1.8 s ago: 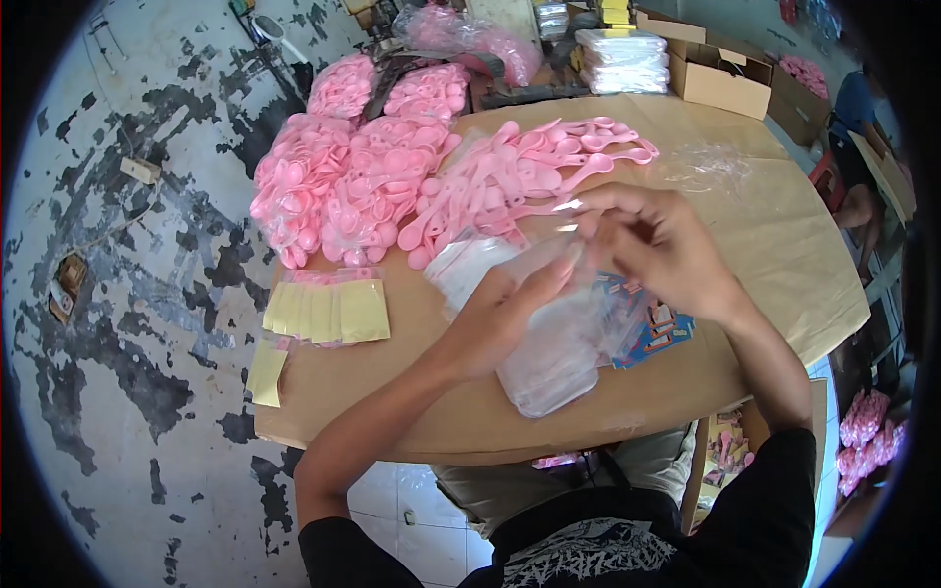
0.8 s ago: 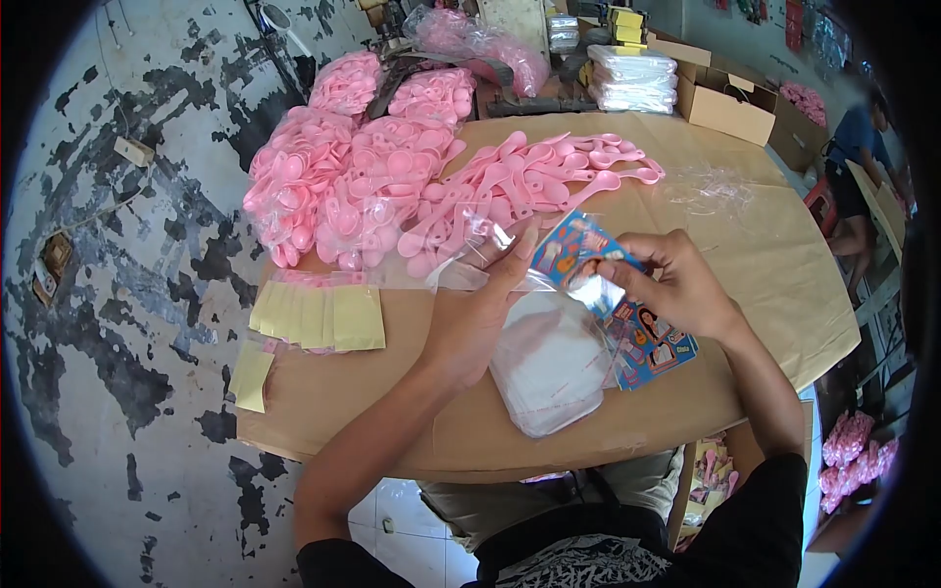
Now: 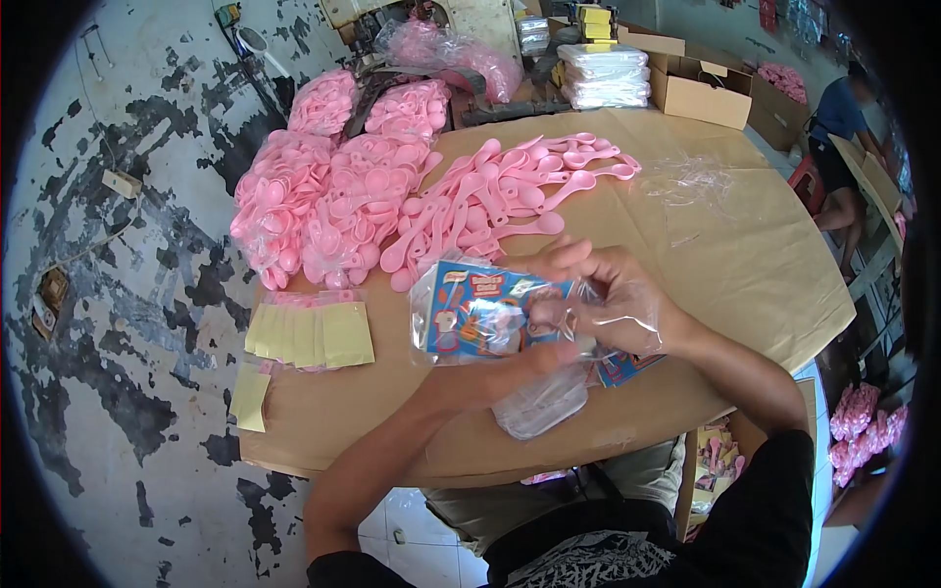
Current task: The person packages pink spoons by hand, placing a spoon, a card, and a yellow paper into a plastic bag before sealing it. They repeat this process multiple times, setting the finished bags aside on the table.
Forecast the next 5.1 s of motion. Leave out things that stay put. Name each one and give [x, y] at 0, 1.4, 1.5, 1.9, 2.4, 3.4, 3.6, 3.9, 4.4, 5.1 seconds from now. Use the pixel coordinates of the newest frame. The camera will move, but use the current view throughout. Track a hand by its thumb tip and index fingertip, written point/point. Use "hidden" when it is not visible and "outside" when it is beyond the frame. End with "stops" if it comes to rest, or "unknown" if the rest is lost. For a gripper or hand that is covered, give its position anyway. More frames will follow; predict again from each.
clear plastic bag: [522, 313] [426, 242] [427, 240] [430, 240] [430, 262] [535, 242] [536, 248] [502, 274] [510, 278] [517, 277]
blue printed card with yellow back: [493, 313] [369, 248] [371, 249] [371, 257] [351, 284] [539, 277] [547, 290] [518, 295] stops
pink plastic spoon: hidden [598, 207] [595, 213] [560, 190] [462, 252] [534, 221] [534, 230] [504, 255] [519, 254] [538, 258]
left hand: [565, 349]/[550, 253] [426, 244]/[404, 187] [421, 244]/[403, 187] [418, 245]/[407, 186] [448, 252]/[431, 192] [550, 249]/[542, 220] [544, 256]/[551, 236] [444, 213]/[474, 193] [474, 221]/[489, 194] [484, 212]/[503, 183]
right hand: [546, 299]/[547, 300] [609, 181]/[603, 190] [615, 188]/[604, 196] [610, 199]/[591, 195] [536, 244]/[516, 245] [504, 140]/[512, 126] [528, 159]/[509, 149] [498, 190]/[488, 176] [503, 204]/[489, 179] [530, 152]/[546, 146]

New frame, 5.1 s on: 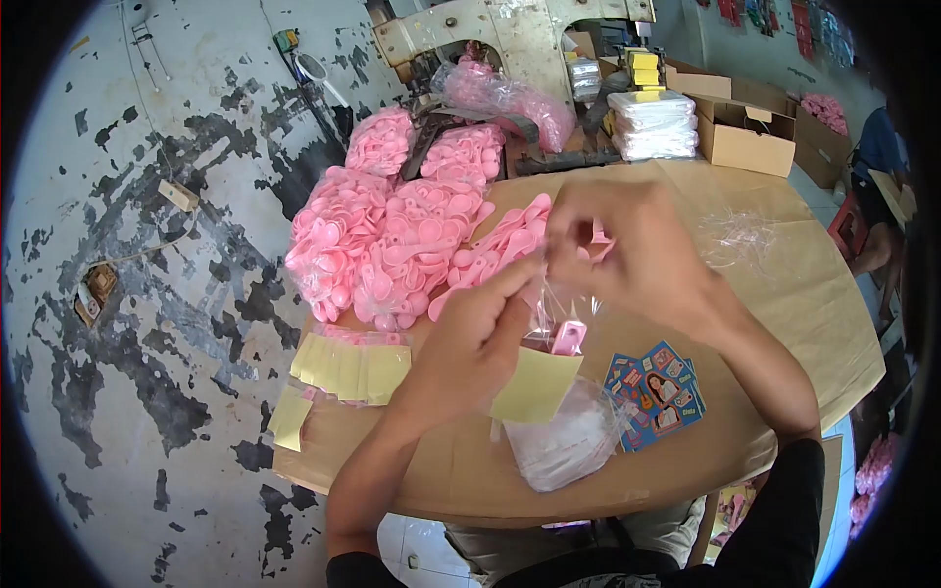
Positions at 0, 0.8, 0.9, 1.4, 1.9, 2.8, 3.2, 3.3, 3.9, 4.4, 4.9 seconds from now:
clear plastic bag: [547, 356] [547, 335] [535, 321] [540, 328] [550, 333] [551, 326] [311, 378] [279, 399] [302, 417] [308, 415] [304, 421]
blue printed card with yellow back: [535, 385] [546, 373] [535, 352] [540, 349] [548, 346] [550, 337] [311, 391] [280, 408] [303, 423] stops
pink plastic spoon: [568, 340] [564, 314] [547, 300] [548, 290] [556, 291] [555, 285] [321, 335] [289, 364] hidden hidden hidden
left hand: [523, 291]/[543, 262] [506, 273]/[516, 223] [487, 262]/[502, 217] [512, 270]/[538, 251] [522, 285]/[544, 266] [544, 321]/[526, 301] [292, 351]/[286, 324] [270, 374]/[266, 352] [310, 433]/[296, 403] [318, 429]/[303, 400] [500, 475]/[497, 434]
right hand: [567, 240]/[583, 234] [591, 326]/[586, 311] [558, 314]/[560, 305] [561, 294]/[547, 269] [587, 288]/[559, 272] [594, 292]/[573, 250] [616, 245]/[608, 226] [621, 245]/[613, 226] [623, 249]/[612, 236] [605, 308]/[593, 295] [556, 385]/[571, 359]

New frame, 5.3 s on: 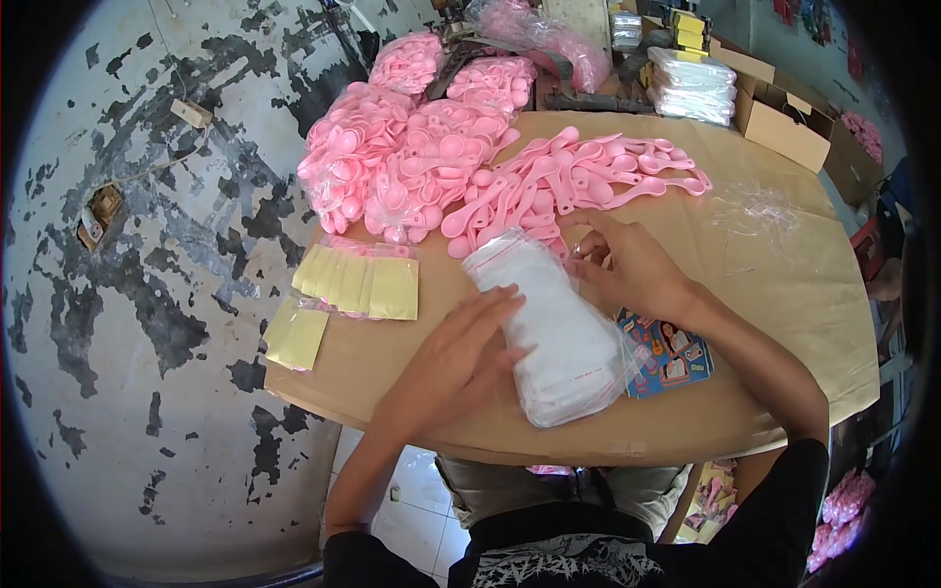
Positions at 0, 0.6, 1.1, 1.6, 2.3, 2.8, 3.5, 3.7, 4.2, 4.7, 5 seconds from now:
clear plastic bag: [547, 323] [690, 259] [660, 267] [574, 235] [479, 201] [548, 267] [492, 212] [422, 195] [387, 173] [423, 176] [456, 174]
blue printed card with yellow back: [670, 353] [670, 353] [670, 353] [672, 344] [599, 226] [593, 246] [508, 201] [412, 188] [364, 177] [382, 183] [413, 183]
pink plastic spoon: hidden hidden hidden hidden hidden hidden hidden hidden hidden [562, 146] [515, 159]
left hand: [522, 358]/[524, 312] [559, 348]/[544, 271] [606, 230]/[671, 261] [560, 213]/[577, 202] [515, 188]/[541, 184] [588, 231]/[601, 234] [501, 184]/[504, 130] [445, 190]/[430, 136] [376, 154]/[372, 132] [383, 157]/[386, 142] [396, 162]/[420, 136]
right hand: [580, 269]/[570, 224] [693, 164]/[657, 103] [658, 186]/[647, 151] [673, 315]/[677, 298] [613, 235]/[602, 235] [606, 249]/[591, 240] [541, 203]/[547, 210] [514, 168]/[527, 202] [545, 225]/[544, 221] [596, 146]/[582, 135] [561, 165]/[540, 144]

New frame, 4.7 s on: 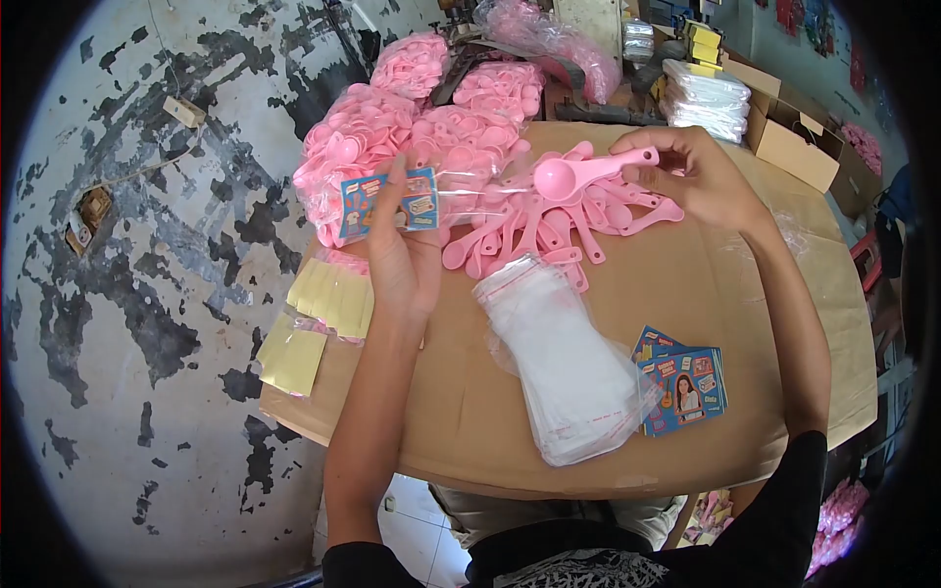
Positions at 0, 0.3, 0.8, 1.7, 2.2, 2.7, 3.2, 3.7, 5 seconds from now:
clear plastic bag: [438, 198] [478, 200] [596, 161] [629, 273] [615, 298] [625, 295] [649, 296] [632, 292] [622, 313]
blue printed card with yellow back: [390, 203] [426, 206] [544, 175] [647, 312] [619, 332] [641, 327] [654, 333] [634, 317] [622, 328]
pink plastic spoon: [591, 171] [545, 186] [614, 155] [596, 266] [589, 280] [586, 254] [616, 273] [614, 266] [618, 254]
left hand: [393, 176]/[395, 157] [409, 185]/[436, 153] [451, 196]/[481, 175] [581, 221]/[602, 196] [581, 228]/[591, 202] [568, 201]/[593, 179] [594, 217]/[619, 213] [601, 230]/[618, 226] [613, 279]/[602, 264]
right hand: [628, 173]/[613, 159] [596, 197]/[573, 172] [653, 139]/[670, 139] [627, 207]/[615, 181] [613, 213]/[613, 187] [763, 113]/[765, 113] [742, 235]/[727, 212] [641, 272]/[624, 249] [689, 252]/[668, 253]

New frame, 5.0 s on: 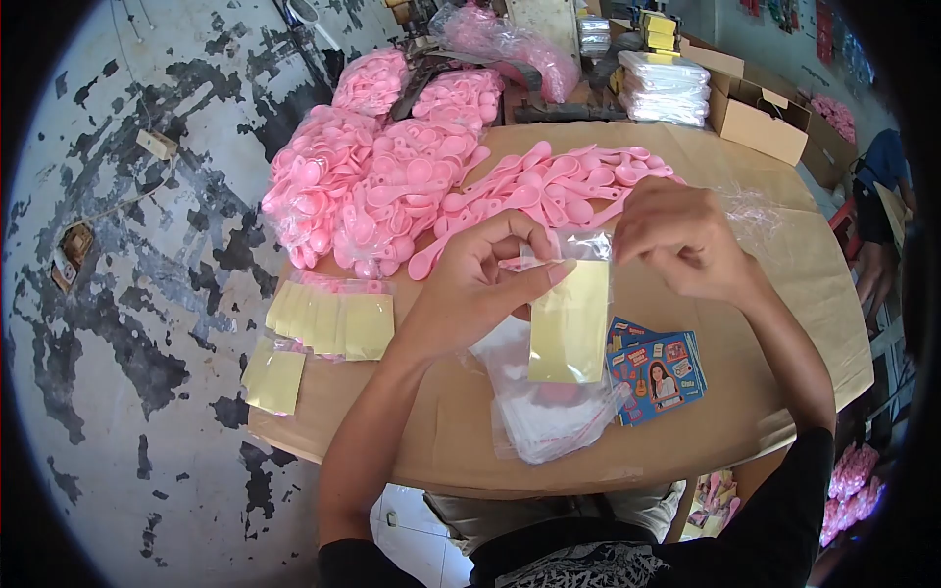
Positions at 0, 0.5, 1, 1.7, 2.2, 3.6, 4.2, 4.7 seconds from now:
clear plastic bag: [569, 306] [349, 352] [290, 378] [286, 388] stops
blue printed card with yellow back: [568, 320] [354, 364] [292, 386] [286, 394] stops
pink plastic spoon: [566, 248] [328, 298] hidden hidden hidden hidden hidden hidden
clear plastic bag: hidden hidden [527, 361] [530, 362] [580, 231] [517, 265] [600, 314] [525, 261]
blue printed card with yellow back: [657, 378] [657, 378] [657, 378] [657, 378] [657, 378] [611, 307] [553, 307] [471, 263]
left hand: [561, 273]/[550, 259] [336, 333]/[332, 293] [297, 381]/[272, 344] [517, 410]/[518, 368] [505, 400]/[509, 363] [573, 253]/[583, 242] [626, 323]/[622, 259] [533, 263]/[510, 207]
right hand: [642, 238]/[618, 241] [628, 247]/[608, 230] [629, 264]/[611, 248] [566, 328]/[571, 321] [621, 231]/[611, 231] [637, 317]/[627, 311] [612, 312]/[616, 317] [659, 204]/[648, 193]

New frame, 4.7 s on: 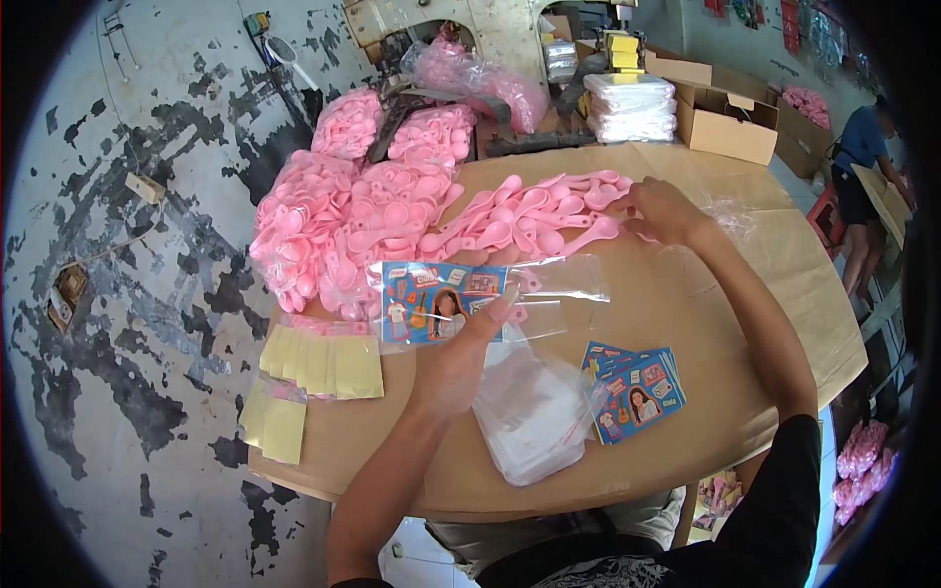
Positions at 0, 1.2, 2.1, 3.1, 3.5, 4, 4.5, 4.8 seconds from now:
clear plastic bag: [490, 301] [427, 303] [515, 279] [545, 329] [560, 305] [523, 340] [498, 383] [524, 374]
blue printed card with yellow back: [444, 304] [408, 295] [478, 294] [540, 365] [563, 336] [537, 379] [500, 417] [532, 426]
pink plastic spoon: hidden [497, 270] [572, 272] [515, 295] [560, 297] [529, 336] [504, 369] [517, 386]
left hand: [497, 303]/[474, 251] [468, 284]/[444, 238] [442, 273]/[436, 240] [569, 338]/[576, 296] [564, 346]/[568, 292] [470, 282]/[504, 256] [480, 326]/[490, 300] [482, 318]/[508, 279]
right hand: [628, 226]/[617, 216] [540, 310]/[542, 279] [565, 193]/[565, 186] [568, 264]/[534, 229] [575, 240]/[569, 227] [539, 250]/[525, 225] [503, 292]/[488, 273] [539, 210]/[545, 201]

